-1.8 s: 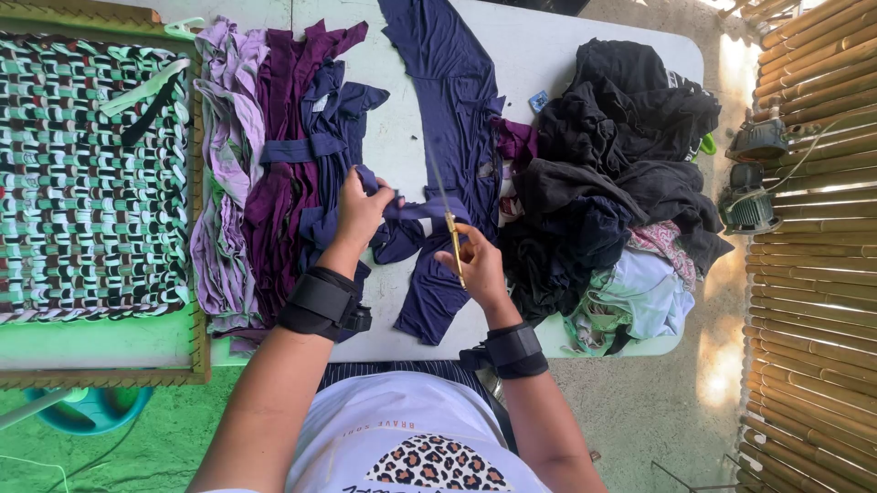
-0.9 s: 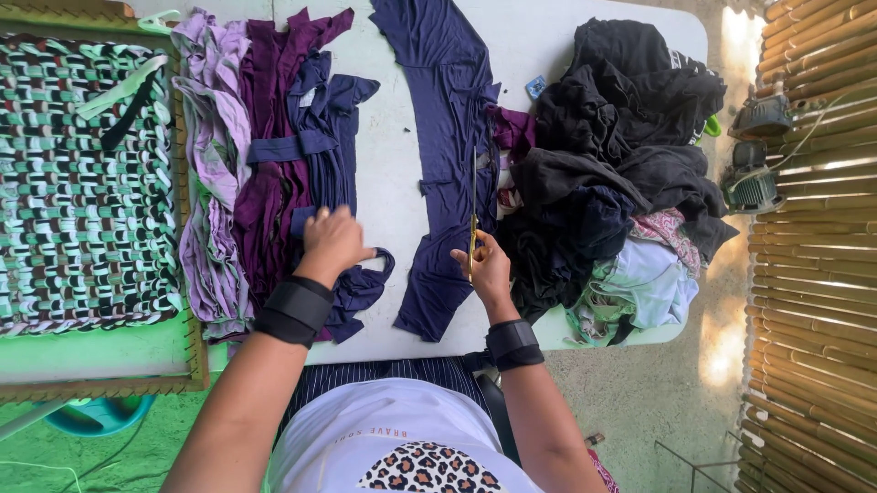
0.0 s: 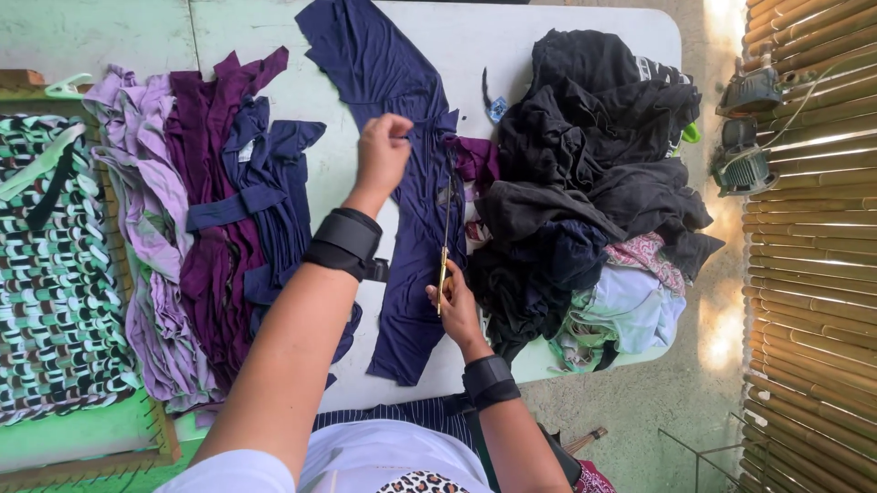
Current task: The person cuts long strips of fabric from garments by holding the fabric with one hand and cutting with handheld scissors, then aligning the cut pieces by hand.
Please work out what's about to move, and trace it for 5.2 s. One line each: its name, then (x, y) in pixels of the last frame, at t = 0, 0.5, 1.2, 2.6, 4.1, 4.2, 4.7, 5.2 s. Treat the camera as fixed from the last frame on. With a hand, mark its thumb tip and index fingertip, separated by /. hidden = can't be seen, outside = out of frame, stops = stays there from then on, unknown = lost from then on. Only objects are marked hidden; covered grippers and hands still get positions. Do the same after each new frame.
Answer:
gold-handled scissors: (444, 253) (440, 249) (440, 244) (438, 264) (427, 343) (428, 370) (441, 431) (408, 418)
large navy fabric piece: (422, 178) (422, 178) (423, 166) (412, 180) (394, 207) (389, 221) (401, 230) (404, 232)
small navy fabric scrap: hidden hidden (443, 113) (480, 95) stops
left hand: (408, 145)/(409, 126) (404, 161)/(403, 157) (438, 127)/(434, 97) (395, 185)/(383, 125) (393, 330)/(381, 334) (392, 342)/(377, 336) (400, 347)/(400, 344) (397, 361)/(392, 345)
right hand: (428, 287)/(446, 260) (425, 284)/(444, 256) (425, 280)/(442, 253) (426, 301)/(438, 272) (420, 379)/(428, 348) (422, 405)/(429, 374) (433, 466)/(438, 437) (404, 454)/(404, 424)

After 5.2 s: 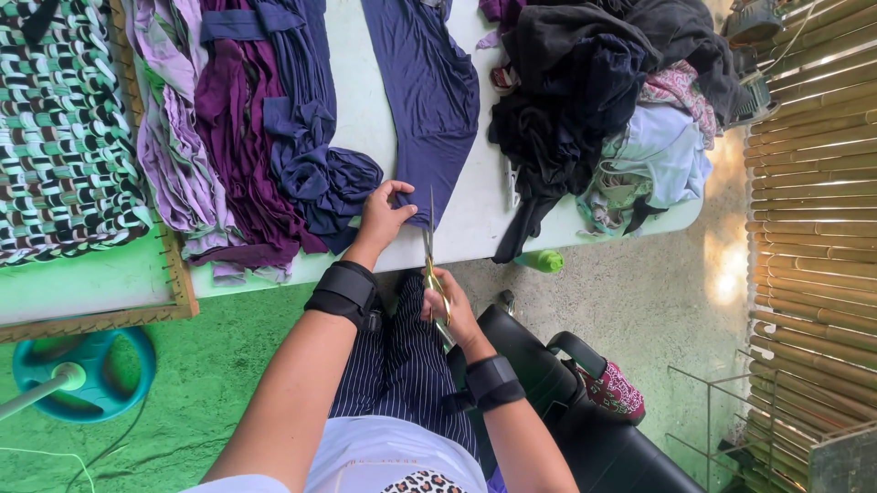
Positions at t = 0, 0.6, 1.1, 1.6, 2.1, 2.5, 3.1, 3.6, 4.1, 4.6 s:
gold-handled scissors: (429, 260) (429, 249) (432, 234) (433, 216) (433, 184) (433, 156) (430, 123) (436, 111) (432, 111) (422, 87)
large navy fabric piece: (425, 62) (425, 65) (425, 64) (424, 57) (420, 49) (417, 43) (409, 24) (411, 14) (414, 27) (416, 37)
left hand: (416, 210)/(411, 192) (413, 213)/(406, 192) (414, 217)/(406, 196) (412, 217)/(404, 196) (411, 213)/(403, 192) (411, 213)/(403, 192) (399, 207)/(396, 187) (425, 150)/(430, 120) (417, 180)/(431, 156) (415, 186)/(439, 168)
right hand: (426, 291)/(424, 273) (419, 276)/(423, 265) (423, 258)/(437, 249) (424, 236)/(436, 231) (422, 207)/(438, 200) (423, 177)/(439, 174) (421, 147)/(439, 141) (438, 128)/(448, 131) (427, 135)/(442, 132) (417, 107)/(432, 109)

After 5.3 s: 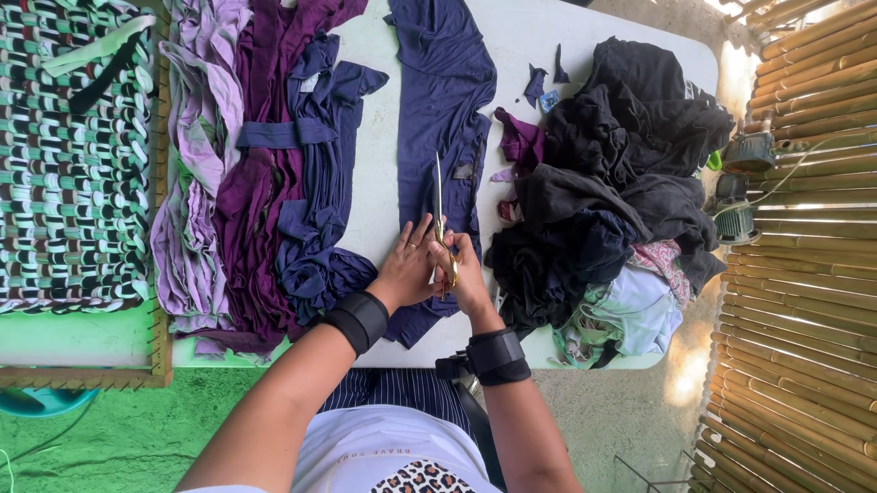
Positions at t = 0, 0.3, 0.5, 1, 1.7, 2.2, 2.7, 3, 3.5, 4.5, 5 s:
gold-handled scissors: (440, 225) (439, 226) (439, 221) (443, 192) (447, 155) (450, 126) (450, 93) (449, 87) (451, 99) (446, 80) (442, 80)
large navy fabric piece: (441, 164) (443, 165) (444, 163) (448, 158) (448, 144) (445, 136) (441, 137) (438, 136) (437, 136) (433, 126) (431, 141)
left hand: (442, 284)/(449, 235) (439, 296)/(443, 269) (438, 298)/(445, 265) (441, 314)/(452, 266) (452, 264)/(449, 216) (450, 264)/(456, 212) (453, 263)/(456, 207) (452, 260)/(454, 205) (425, 55)/(411, 14) (399, 3)/outside outside
right hand: (433, 244)/(444, 246) (428, 245)/(443, 245) (425, 242)/(442, 241) (429, 212)/(446, 212) (435, 174)/(451, 175) (438, 147)/(455, 146) (441, 114)/(457, 113) (445, 110)/(457, 111) (442, 123)/(458, 120) (437, 106)/(454, 99) (433, 106)/(450, 98)

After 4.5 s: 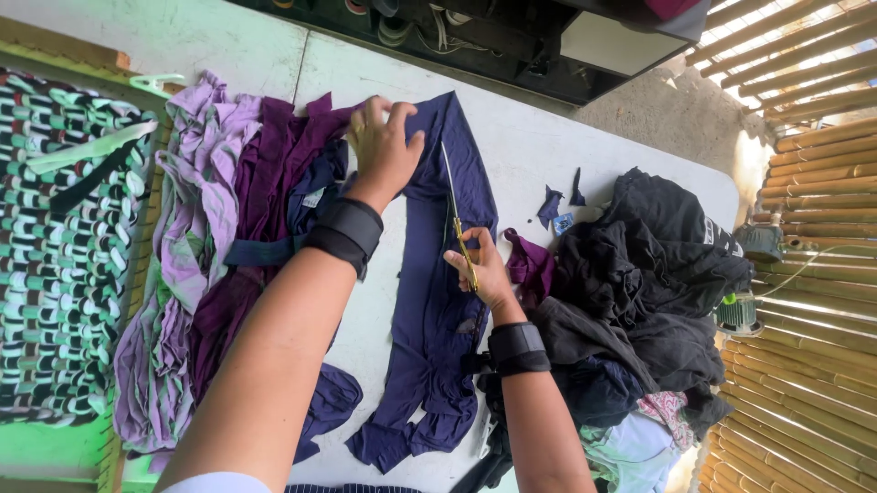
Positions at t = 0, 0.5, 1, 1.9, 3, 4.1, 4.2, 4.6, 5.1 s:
gold-handled scissors: (458, 223) (455, 221) (455, 218) (457, 219) (447, 201) (466, 179) (470, 206) (491, 296) (486, 312)
large navy fabric piece: (438, 267) (436, 269) (439, 273) (441, 277) (434, 283) (435, 278) (438, 278) (469, 290) (469, 290)
long navy fabric strip: hidden hidden hidden hidden hidden hidden hidden (429, 275) (428, 311)
left hand: (417, 141)/(409, 107) (438, 114)/(429, 108) (453, 98)/(450, 92) (414, 114)/(405, 106) (410, 142)/(392, 115) (413, 137)/(394, 114) (413, 133)/(395, 111) (419, 170)/(419, 148) (421, 307)/(433, 288)
right hand: (446, 252)/(464, 239) (441, 252)/(460, 238) (440, 250)/(460, 237) (445, 251)/(462, 236) (441, 227)/(448, 228) (445, 208)/(454, 213) (447, 240)/(456, 242) (472, 332)/(495, 308) (468, 359)/(490, 319)

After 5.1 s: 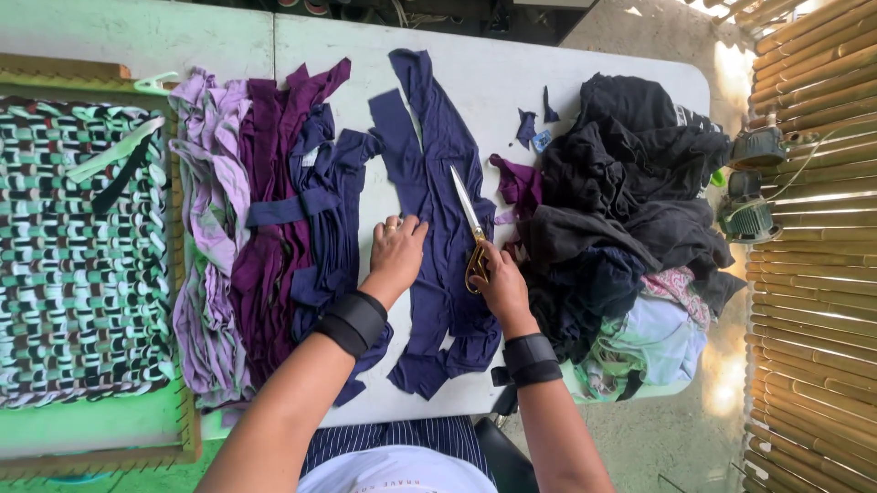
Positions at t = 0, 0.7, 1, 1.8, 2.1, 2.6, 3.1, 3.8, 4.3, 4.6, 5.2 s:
gold-handled scissors: (477, 233) (482, 235) (482, 237) (481, 238) (474, 238) (477, 298) (477, 298) (474, 232) (479, 235) (479, 244) (448, 281)
long navy fabric strip: (425, 246) (416, 260) (416, 257) (416, 259) (421, 267) (454, 288) (448, 289) (425, 257) (422, 267) (420, 280) (414, 283)
left hand: (417, 244)/(424, 224) (398, 207)/(384, 199) (396, 203)/(391, 206) (395, 201)/(395, 208) (399, 249)/(402, 251) (449, 333)/(456, 321) (459, 331)/(449, 284) (424, 271)/(427, 266) (412, 257)/(426, 247) (421, 260)/(424, 248) (410, 255)/(412, 248)
right hand: (472, 283)/(483, 240) (464, 296)/(486, 242) (462, 300)/(485, 244) (461, 299)/(486, 244) (461, 258)/(475, 237) (471, 240)/(471, 244) (471, 235)/(479, 241) (474, 279)/(481, 269) (483, 278)/(488, 250) (479, 283)/(494, 250) (446, 335)/(462, 280)

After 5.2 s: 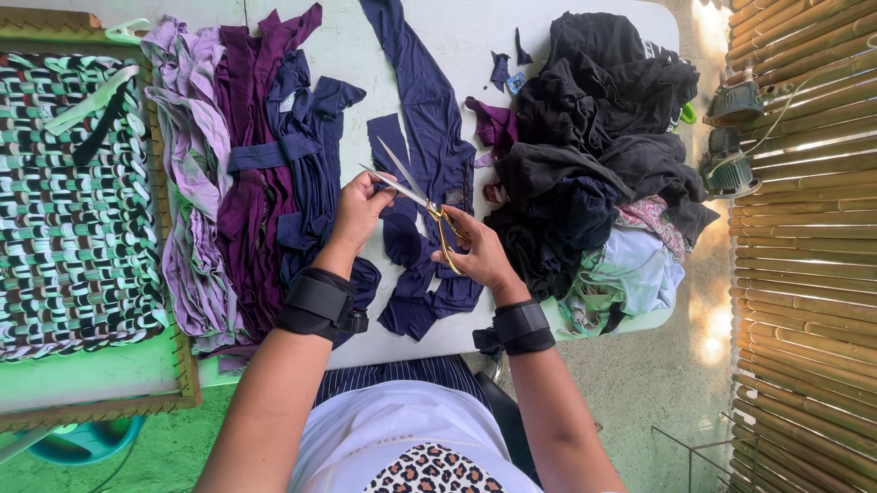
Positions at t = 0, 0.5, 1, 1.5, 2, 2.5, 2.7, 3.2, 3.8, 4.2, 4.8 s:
gold-handled scissors: (430, 205) (428, 208) (438, 202) (438, 172) (456, 159) (448, 142) (439, 143) (439, 147) (414, 167) (424, 141) (427, 120)
long navy fabric strip: (399, 216) (400, 217) (401, 217) (414, 221) (422, 218) (418, 209) (416, 209) (407, 215) (407, 224) (417, 222) (419, 211)
left hand: (394, 187)/(395, 181) (395, 191)/(396, 182) (398, 187)/(398, 175) (405, 231)/(425, 177) (404, 236)/(404, 174) (393, 224)/(385, 165) (401, 215)/(412, 167) (416, 221)/(394, 218) (434, 239)/(402, 232) (428, 250)/(419, 233) (414, 248)/(403, 205)
right hand: (431, 258)/(445, 206) (429, 260)/(441, 208) (436, 251)/(445, 210) (422, 213)/(429, 185) (438, 194)/(453, 176) (432, 198)/(446, 157) (427, 204)/(437, 155) (430, 201)/(442, 157) (410, 229)/(423, 165) (425, 204)/(430, 155) (431, 182)/(438, 124)

